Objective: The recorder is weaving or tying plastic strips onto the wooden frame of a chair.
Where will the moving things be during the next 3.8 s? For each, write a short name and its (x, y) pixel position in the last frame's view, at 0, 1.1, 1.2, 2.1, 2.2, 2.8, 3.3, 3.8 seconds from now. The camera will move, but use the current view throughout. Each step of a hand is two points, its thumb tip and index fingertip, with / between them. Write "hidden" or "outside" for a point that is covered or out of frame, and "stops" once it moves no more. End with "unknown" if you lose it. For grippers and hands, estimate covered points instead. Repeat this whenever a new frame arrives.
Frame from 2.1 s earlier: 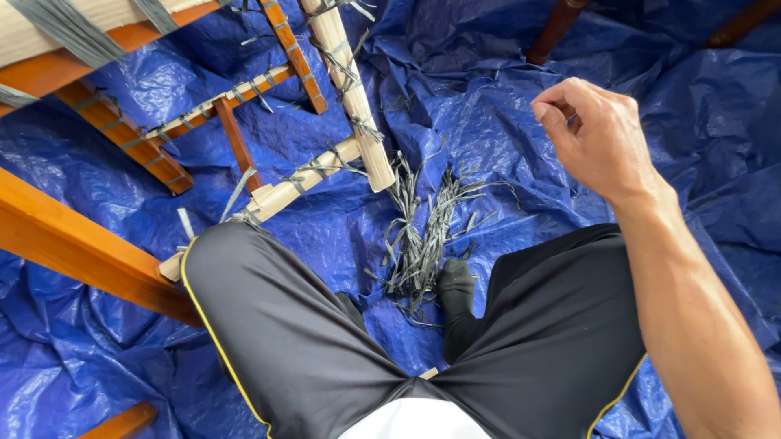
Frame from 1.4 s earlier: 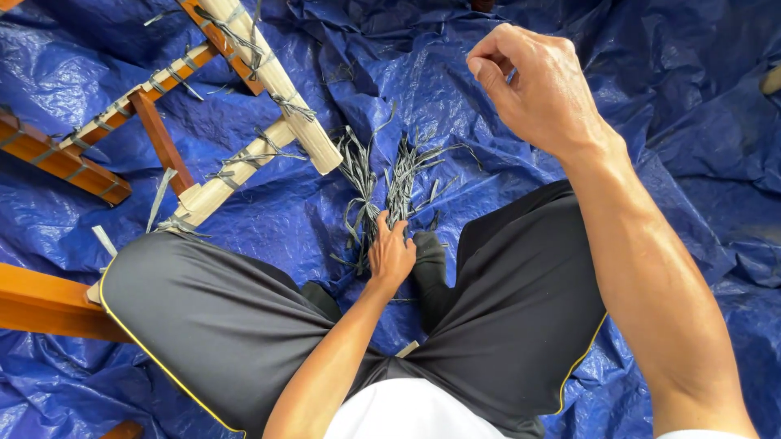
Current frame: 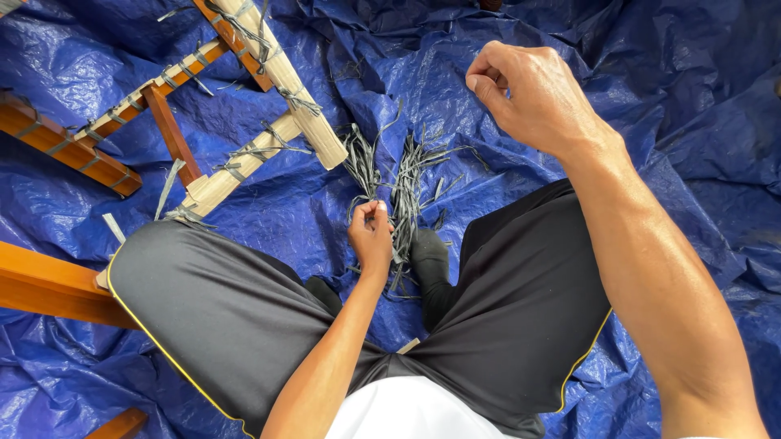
grey plastic strip: (376, 210) (337, 134) (330, 135) (325, 163) (319, 160) (334, 162) (309, 169) (305, 178)
left hand: (383, 204)/(382, 206) (333, 129)/(342, 131) (324, 129)/(335, 131) (324, 161)/(321, 157) (319, 157)/(310, 144) (340, 158)/(331, 146) (312, 161)/(318, 169) (318, 186)/(324, 193)
right hand: (471, 83)/(476, 75) (340, 138)/(343, 128) (331, 137)/(335, 128) (381, 98)/(384, 97) (369, 111)/(368, 112) (354, 130)/(350, 133) (345, 147)/(349, 145) (318, 163)/(319, 157)

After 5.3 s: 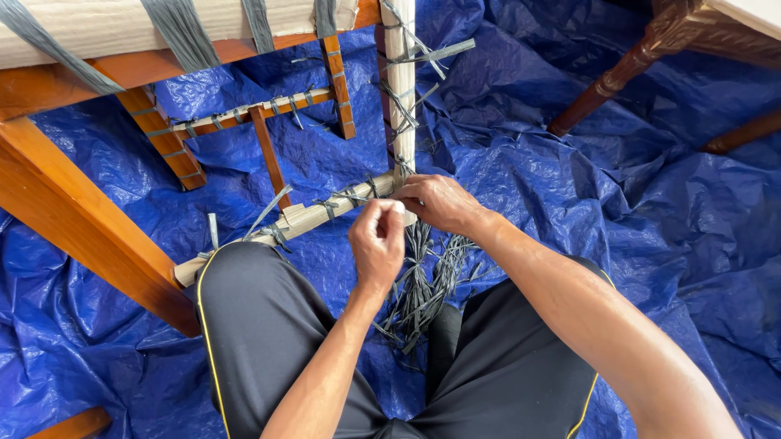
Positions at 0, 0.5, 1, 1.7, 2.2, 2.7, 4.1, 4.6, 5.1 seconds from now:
left hand: (397, 204)/(398, 209) (392, 197)/(402, 179) (402, 199)/(401, 191) (396, 209)/(386, 210) (380, 211)/(373, 223) (375, 206)/(375, 217) (388, 196)/(383, 193) (392, 195)/(388, 191) (401, 195)/(395, 198)
right hand: (404, 206)/(395, 199) (406, 203)/(401, 196) (408, 203)/(412, 195) (410, 201)/(415, 197) (427, 189)/(431, 188) (417, 201)/(423, 189) (413, 200)/(416, 199) stops

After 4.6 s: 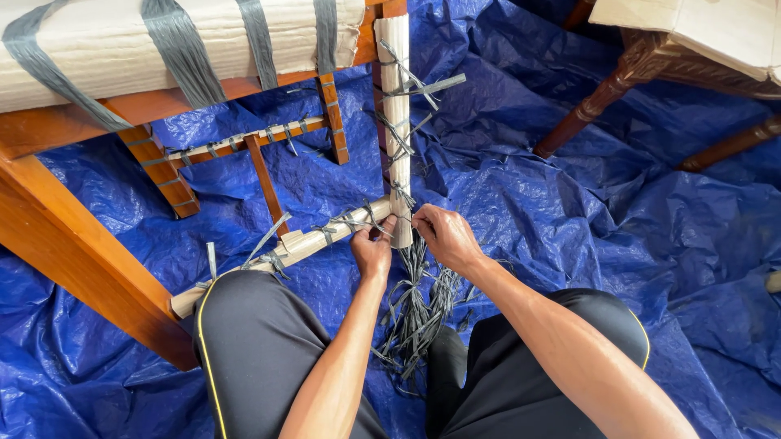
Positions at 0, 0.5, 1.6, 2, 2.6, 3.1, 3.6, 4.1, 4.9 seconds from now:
grey plastic strip: (402, 219) (400, 226) (398, 226) (402, 228) (404, 225) (406, 224) (411, 221) (413, 210) (415, 204)
left hand: (394, 218)/(389, 214) (403, 218)/(397, 221) (402, 215)/(405, 222) (404, 215)/(405, 217) (406, 215)/(401, 207) (407, 216)/(405, 216) (405, 215)/(404, 215) (394, 214)/(396, 215) (421, 267)/(422, 266)
right hand: (415, 223)/(418, 222) (416, 222)/(417, 219) (407, 220)/(408, 224) (414, 214)/(410, 217) (413, 208)/(408, 220) (416, 206)/(414, 214) (421, 209)/(422, 207) (452, 210)/(456, 206) (464, 299)/(477, 290)

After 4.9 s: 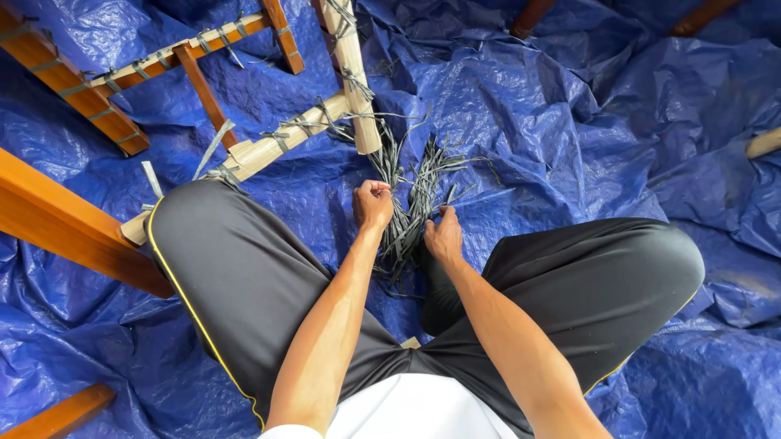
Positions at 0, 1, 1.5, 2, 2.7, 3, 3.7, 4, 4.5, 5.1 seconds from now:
grey plastic strip: hidden (398, 191) (359, 163) (346, 147) (342, 146) (341, 143) (353, 158) (356, 154) (343, 143) (345, 142)
left hand: (384, 190)/(384, 189) (399, 187)/(402, 195) (346, 153)/(357, 153) (338, 138)/(342, 147) (342, 138)/(347, 140) (330, 137)/(329, 133) (352, 164)/(348, 153) (354, 168)/(351, 158) (335, 153)/(332, 148) (338, 166)/(334, 162)
right hand: (431, 218)/(443, 208) (407, 205)/(411, 199) (405, 197)/(404, 208) (404, 147)/(400, 151) (376, 137)/(380, 140) (379, 153)/(384, 155) (365, 161)/(368, 152) (360, 152)/(362, 143) (350, 139)/(355, 134) (353, 131)/(355, 130)

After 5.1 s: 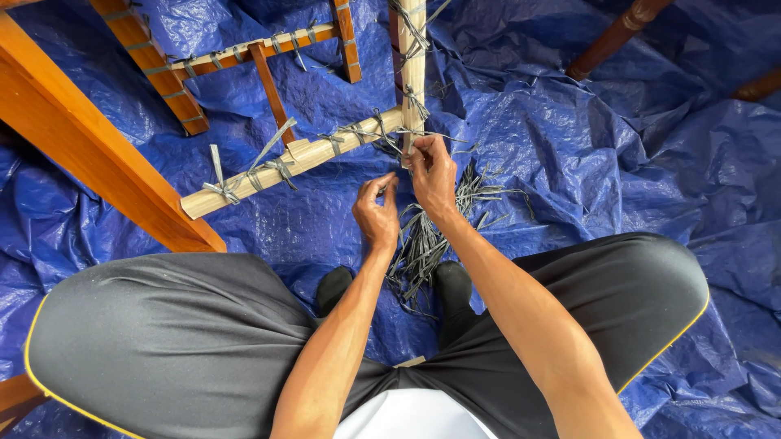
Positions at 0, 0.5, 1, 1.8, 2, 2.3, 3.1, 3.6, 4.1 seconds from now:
left hand: (393, 179)/(389, 174) (401, 168)/(394, 159) (399, 164)/(402, 166) (396, 182)/(397, 183) (403, 184)/(401, 186) (401, 175)/(397, 179) (397, 158)/(398, 153) (411, 155)/(407, 166) (386, 147)/(386, 151)
right hand: (412, 147)/(414, 146) (405, 155)/(409, 153) (404, 160)/(405, 154) (410, 160)/(412, 156) (404, 163)/(404, 155) (404, 172)/(395, 157) (410, 169)/(406, 160) (414, 174)/(415, 163) (436, 156)/(440, 159)

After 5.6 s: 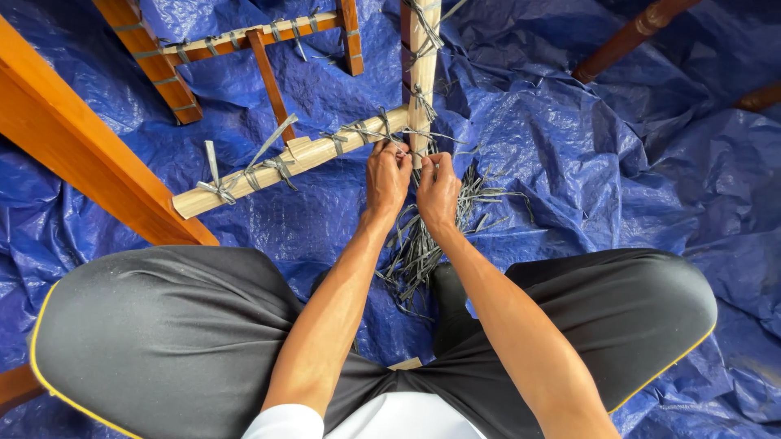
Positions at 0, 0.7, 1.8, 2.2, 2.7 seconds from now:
right hand: (427, 158)/(429, 163) (418, 165)/(410, 171) (415, 162)/(411, 171) (421, 162)/(412, 168) (409, 172)/(403, 174)

